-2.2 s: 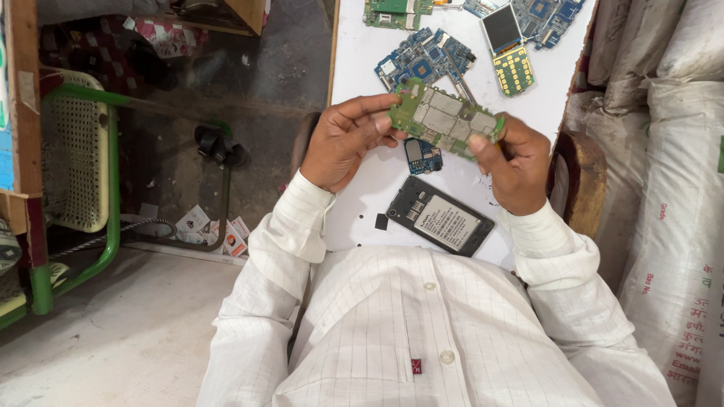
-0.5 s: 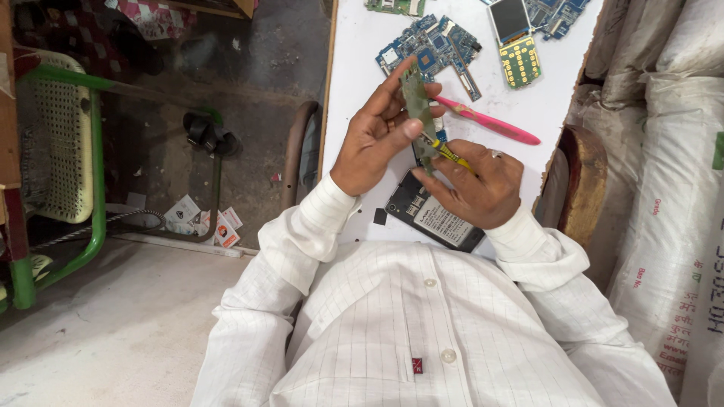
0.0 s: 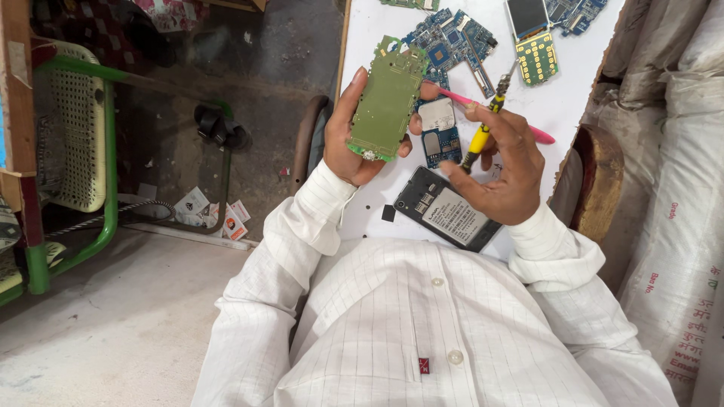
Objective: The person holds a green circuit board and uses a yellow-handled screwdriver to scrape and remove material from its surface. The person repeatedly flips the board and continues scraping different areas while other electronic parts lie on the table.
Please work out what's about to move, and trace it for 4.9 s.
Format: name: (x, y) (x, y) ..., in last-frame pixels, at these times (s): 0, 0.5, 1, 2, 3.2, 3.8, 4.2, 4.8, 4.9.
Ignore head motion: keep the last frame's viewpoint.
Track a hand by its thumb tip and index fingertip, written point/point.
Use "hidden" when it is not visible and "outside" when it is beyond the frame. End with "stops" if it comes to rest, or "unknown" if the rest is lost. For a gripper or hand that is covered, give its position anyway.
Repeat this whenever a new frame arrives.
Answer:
green circuit board: (387, 99) (385, 103) (390, 103) (406, 135) stops
yellow-handled screwdriver: (483, 130) (507, 144) (514, 156) (500, 163) (509, 163) (512, 161) (507, 168) (499, 168) (508, 164)
left hand: (357, 71)/(414, 65) (356, 72)/(415, 71) (360, 75)/(418, 71) (389, 101)/(439, 108) (391, 104)/(438, 101) (392, 104)/(439, 106) (391, 104)/(437, 107) (390, 102)/(439, 101) (390, 102)/(439, 102)
right hand: (448, 161)/(478, 110) (484, 140)/(500, 128) (510, 160)/(510, 126) (487, 154)/(487, 137) (496, 154)/(491, 138) stops

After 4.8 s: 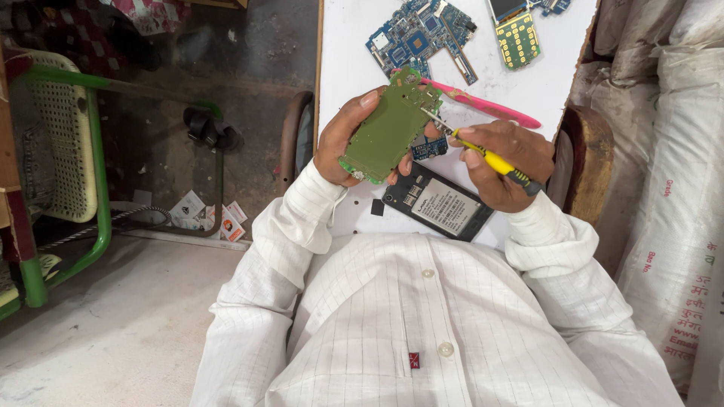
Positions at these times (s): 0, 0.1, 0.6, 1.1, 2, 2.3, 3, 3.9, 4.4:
green circuit board: (389, 128) (389, 126) (389, 124) (374, 112) (395, 108) (398, 108) (383, 100) (396, 111) (398, 111)
yellow-handled screwdriver: (484, 154) (493, 149) (499, 151) (497, 146) (491, 151) (484, 145) (484, 164) (442, 164) (442, 162)
left hand: (370, 93)/(420, 89) (370, 93)/(420, 90) (365, 90)/(416, 83) (353, 80)/(411, 63) (391, 98)/(393, 51) (395, 99)/(399, 56) (381, 88)/(377, 44) (396, 103)/(386, 53) (400, 105)/(392, 54)
right hand: (474, 146)/(469, 129) (478, 142)/(472, 126) (484, 143)/(477, 130) (485, 137)/(478, 123) (475, 141)/(473, 132) (469, 138)/(467, 126) (459, 151)/(456, 149) (430, 155)/(417, 123) (429, 151)/(420, 114)

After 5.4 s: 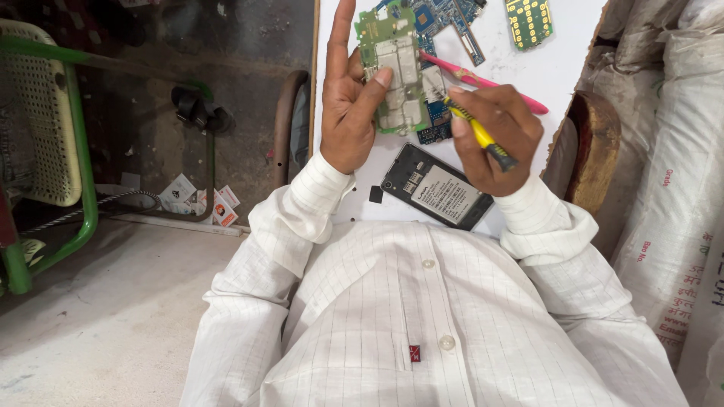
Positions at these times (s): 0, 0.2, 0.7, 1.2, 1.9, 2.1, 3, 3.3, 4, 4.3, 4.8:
green circuit board: (395, 70) (395, 59) (397, 55) (399, 55) (404, 57) (408, 58) (447, 64) stops
yellow-handled screwdriver: (474, 127) (481, 119) (497, 120) (494, 119) (488, 102) (471, 101) (540, 83) (542, 85) (539, 101) (540, 104) (534, 106)
left hand: (386, 77)/(344, 8) (386, 74)/(337, 7) (390, 70)/(345, 5) (396, 71)/(355, 7) (401, 76)/(363, 4) (401, 78)/(366, 4) (403, 85)/(396, 28) (403, 86)/(395, 29) (406, 88)/(394, 31) (406, 89)/(390, 25) (410, 83)/(384, 16)
right hand: (460, 117)/(458, 90) (470, 118)/(469, 97) (480, 115)/(484, 94) (476, 114)/(486, 92) (456, 112)/(470, 84) (441, 120)/(457, 93) (514, 81)/(526, 76) (512, 84)/(525, 79) (506, 92)/(527, 90) (507, 92)/(528, 91) (501, 89)/(523, 90)

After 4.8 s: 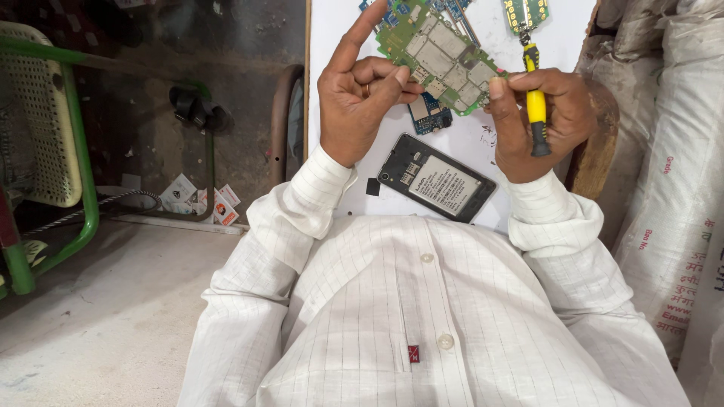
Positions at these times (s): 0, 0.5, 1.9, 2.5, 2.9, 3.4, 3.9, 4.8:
green circuit board: (441, 55) (442, 45) (431, 49) (428, 61) stops
yellow-handled screwdriver: (534, 93) (537, 77) (493, 81) (481, 102) (465, 108) (484, 100) (478, 106) (469, 109)
left hand: (404, 72)/(377, 2) (402, 68)/outside (395, 69)/(392, 33) (390, 55)/(399, 55) (394, 56)/(393, 62) (389, 54)/(394, 55) stops
right hand: (499, 76)/(522, 76) (499, 64)/(521, 61) (460, 92)/(469, 58) (450, 103)/(460, 91) (438, 112)/(451, 103) (453, 99)/(460, 91) (447, 106)/(456, 96) (439, 108)/(449, 98)

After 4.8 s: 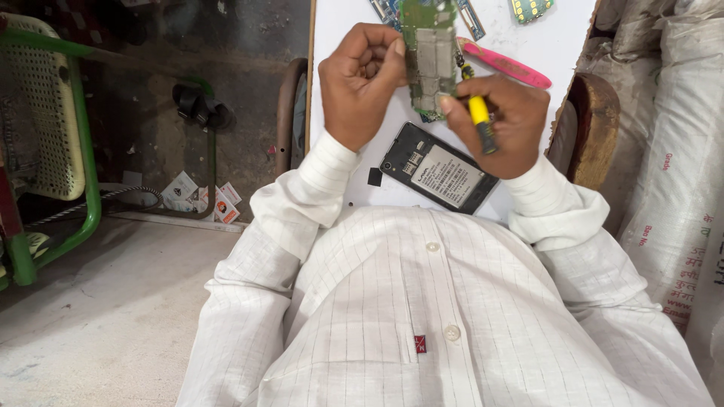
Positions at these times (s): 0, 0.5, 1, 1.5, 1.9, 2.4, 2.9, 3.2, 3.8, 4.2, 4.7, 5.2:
green circuit board: (430, 54) (436, 56) (437, 65) (449, 61) (443, 47) (460, 56) (463, 55) (464, 54) (474, 51) stops
yellow-handled screwdriver: (475, 102) (495, 94) (502, 91) (508, 85) (465, 91) hidden hidden hidden hidden hidden hidden hidden
small green board fragment: hidden hidden hidden hidden hidden hidden hidden hidden (365, 61) (365, 61) (341, 59) (316, 56)
left hand: (397, 45)/(399, 43) (388, 46)/(401, 42) (398, 57)/(410, 55) (405, 59)/(431, 60) (430, 62)/(437, 63) (425, 59)/(436, 57) (342, 51)/(328, 54) (316, 46)/(302, 38) (339, 48)/(330, 38) (370, 66)/(354, 37) (331, 45)/(318, 27) (311, 58)/(312, 54)
right hand: (445, 101)/(455, 91) (463, 92)/(467, 86) (473, 93)/(471, 87) (485, 86)/(477, 77) (449, 132)/(447, 71) (467, 97)/(445, 105) (474, 97)/(448, 96) (476, 95)/(451, 97) stops

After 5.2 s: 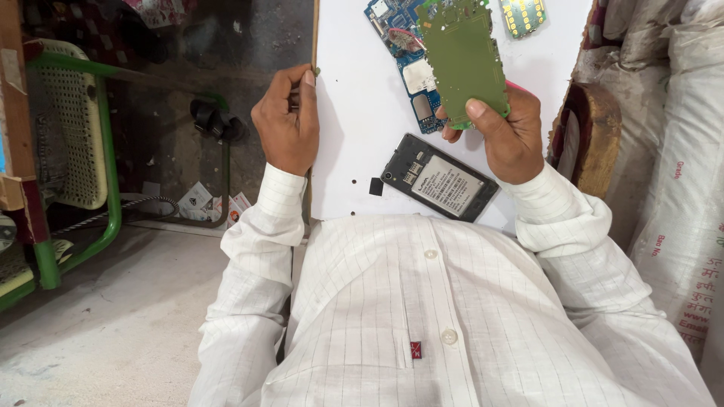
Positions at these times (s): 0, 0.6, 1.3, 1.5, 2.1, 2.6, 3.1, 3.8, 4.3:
green circuit board: (464, 62) (437, 91) (437, 89) (439, 87) (438, 88) (430, 93) (434, 91) (433, 85) (425, 85)
left hand: (311, 73)/(313, 69) (380, 84)/(374, 48) (372, 76)/(389, 47) (375, 79)/(386, 50) (381, 83)/(384, 51) (379, 78)/(382, 47) (382, 79)/(386, 44) (382, 78)/(386, 45) (373, 63)/(376, 38)
right hand: (474, 103)/(450, 103) (462, 128)/(435, 129) (475, 116)/(441, 124) (475, 115)/(442, 123) (471, 117)/(440, 127) (460, 129)/(433, 125) (462, 123)/(441, 139) (465, 116)/(443, 135) (477, 114)/(435, 129)

